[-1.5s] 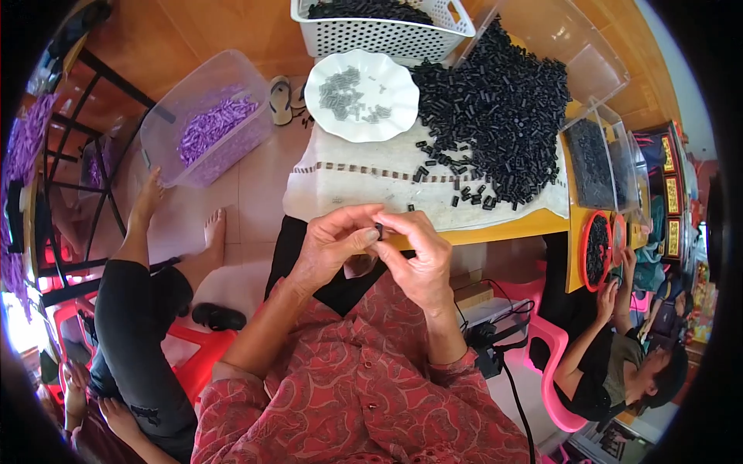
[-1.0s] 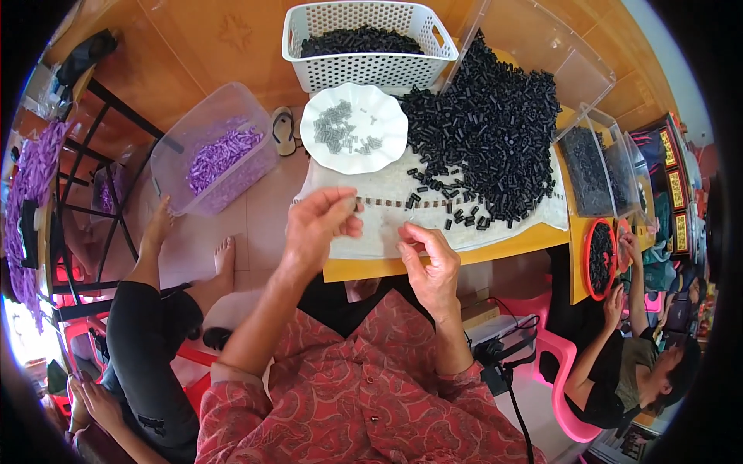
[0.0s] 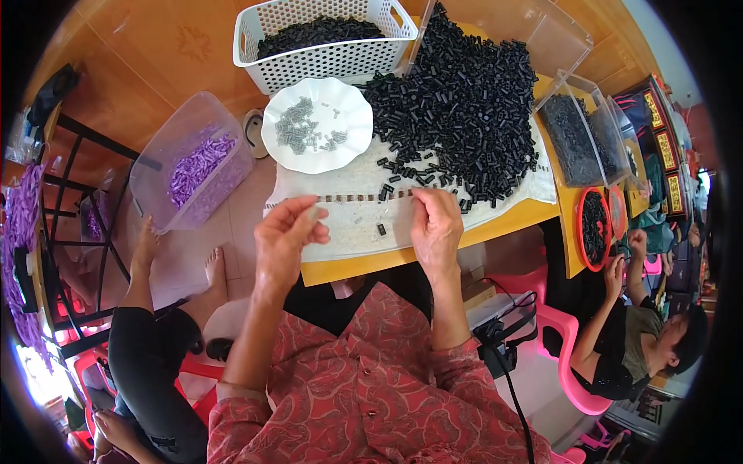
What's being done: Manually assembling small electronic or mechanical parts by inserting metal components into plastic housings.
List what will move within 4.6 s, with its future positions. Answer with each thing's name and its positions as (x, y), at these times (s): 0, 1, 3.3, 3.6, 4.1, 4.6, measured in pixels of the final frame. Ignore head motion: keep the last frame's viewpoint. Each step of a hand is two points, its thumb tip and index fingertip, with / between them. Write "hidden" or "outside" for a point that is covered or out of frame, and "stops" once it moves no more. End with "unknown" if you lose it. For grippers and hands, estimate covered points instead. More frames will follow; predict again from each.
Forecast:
left hand: (311, 211)/(315, 199) (324, 246)/(327, 232) (331, 258)/(332, 234) (321, 253)/(327, 234) (324, 254)/(329, 236) (327, 257)/(333, 241)
right hand: (420, 204)/(416, 192) (409, 204)/(408, 191) (355, 245)/(359, 241) (348, 256)/(351, 250) (344, 258)/(346, 253) (343, 259)/(346, 255)

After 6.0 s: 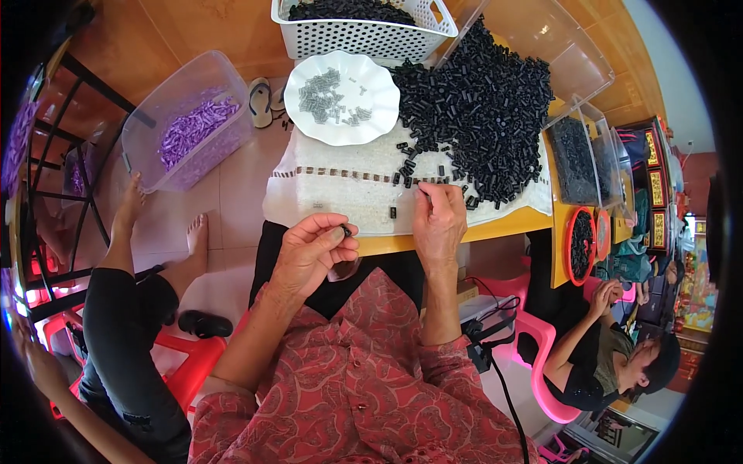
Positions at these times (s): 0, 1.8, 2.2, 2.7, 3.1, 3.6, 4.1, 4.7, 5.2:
small black plastic insert: hidden hidden (366, 220) (356, 232) stops
right hand: (420, 195)/(424, 187) (430, 183)/(434, 180) (371, 228)/(374, 220) (364, 239)/(362, 228) (363, 241)/(360, 231) (360, 240)/(357, 232) (356, 237)/(357, 228) stops

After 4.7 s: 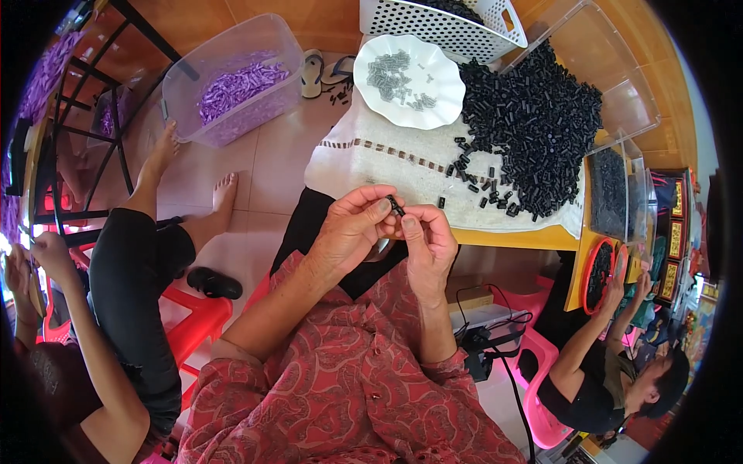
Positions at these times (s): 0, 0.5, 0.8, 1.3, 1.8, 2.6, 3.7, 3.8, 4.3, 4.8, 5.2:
small black plastic housing: (394, 203) (394, 206) (393, 205) (393, 204) (393, 203) (393, 207) (401, 210) (403, 212) (408, 215) stops
small black plastic insert: (401, 212) (398, 212) (396, 212) (396, 210) (397, 210) (398, 214) (412, 217) stops
left hand: (380, 204)/(390, 189) (382, 206)/(390, 191) (378, 206)/(388, 191) (383, 206)/(389, 190) (382, 203)/(388, 189) (380, 205)/(390, 190) (387, 211)/(400, 196) (388, 211)/(402, 197) (394, 216)/(407, 199) stops
right hand: (408, 218)/(405, 212) (407, 216)/(405, 212) (405, 215)/(405, 214) (400, 213)/(406, 215) (398, 217)/(400, 215) (398, 221)/(403, 216) (418, 225)/(418, 213) (419, 228)/(420, 214) (420, 236)/(422, 225) stops

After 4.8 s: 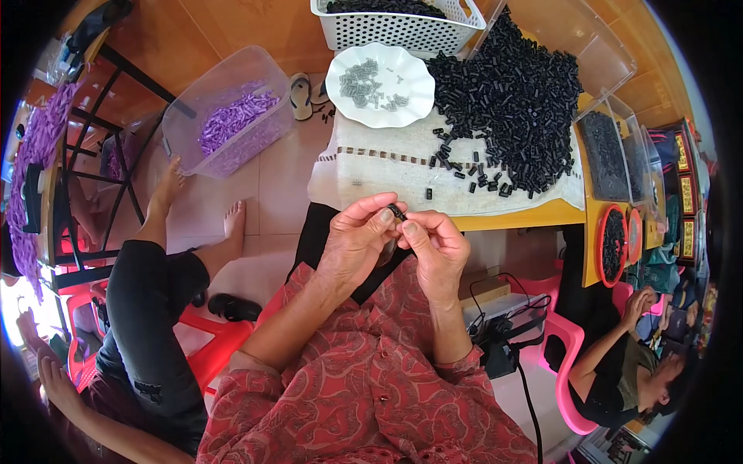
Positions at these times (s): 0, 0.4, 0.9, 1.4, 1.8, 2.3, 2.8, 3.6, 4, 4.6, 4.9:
small black plastic housing: (395, 211) (394, 211) (392, 213) (394, 216) (397, 217) (398, 216) (401, 216) (379, 167) outside hidden hidden
left hand: (382, 215)/(391, 195) (381, 215)/(390, 195) (382, 215)/(391, 199) (383, 217)/(391, 192) (387, 215)/(395, 188) (392, 233)/(398, 198) (392, 233)/(400, 197) (373, 166)/(380, 151) (368, 0)/outside (366, 146)/(367, 141) (385, 164)/(387, 159)
right hand: (408, 226)/(407, 217) (404, 225)/(405, 217) (400, 224)/(403, 220) (397, 228)/(412, 202) (390, 234)/(401, 202) (394, 228)/(406, 206) (396, 229)/(409, 206) (407, 218)/(415, 193) (407, 218)/(407, 208) stops

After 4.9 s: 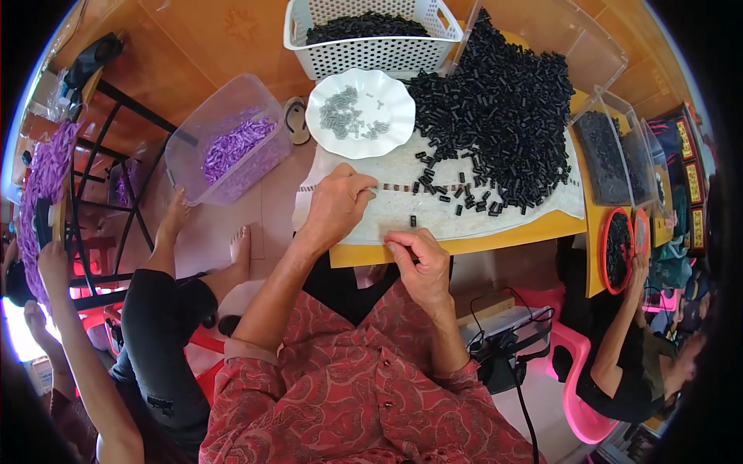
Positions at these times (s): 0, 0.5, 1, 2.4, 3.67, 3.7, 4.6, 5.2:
small black plastic housing: (413, 220) (413, 220) (413, 220) (389, 228) (395, 249) (394, 250) (397, 244) (395, 240)
left hand: (369, 193)/(371, 187) (379, 215)/(380, 212) (391, 231)/(394, 228) (384, 236)/(388, 216) (386, 249)/(392, 238) (386, 251)/(391, 239) (385, 240)/(395, 236) (384, 238)/(394, 231)
right hand: (394, 244)/(394, 236) (402, 238)/(404, 227) (424, 238)/(429, 234) (414, 241)/(418, 236) (404, 256)/(408, 253) (403, 257)/(407, 255) (403, 254)/(404, 242) (477, 198)/(475, 183)

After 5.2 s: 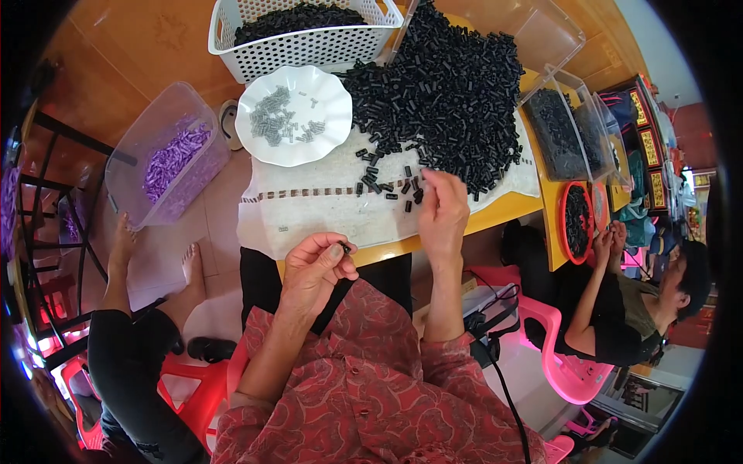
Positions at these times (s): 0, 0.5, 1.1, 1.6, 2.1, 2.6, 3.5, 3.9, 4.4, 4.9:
small black plastic insert: hidden hidden hidden hidden (374, 221) (356, 245) (342, 248) stops
left hand: (333, 247)/(342, 238) (334, 249)/(342, 241) (335, 250)/(343, 241) (336, 251)/(343, 233) (323, 246)/(331, 228) stops
right hand: (426, 191)/(423, 176) (423, 176)/(413, 154) (432, 168)/(427, 161) (422, 159)/(422, 151) (377, 226)/(377, 212) (360, 251)/(365, 236) (349, 254)/(353, 248) (350, 253)/(353, 247) (348, 255)/(351, 251) (346, 257)/(348, 252)

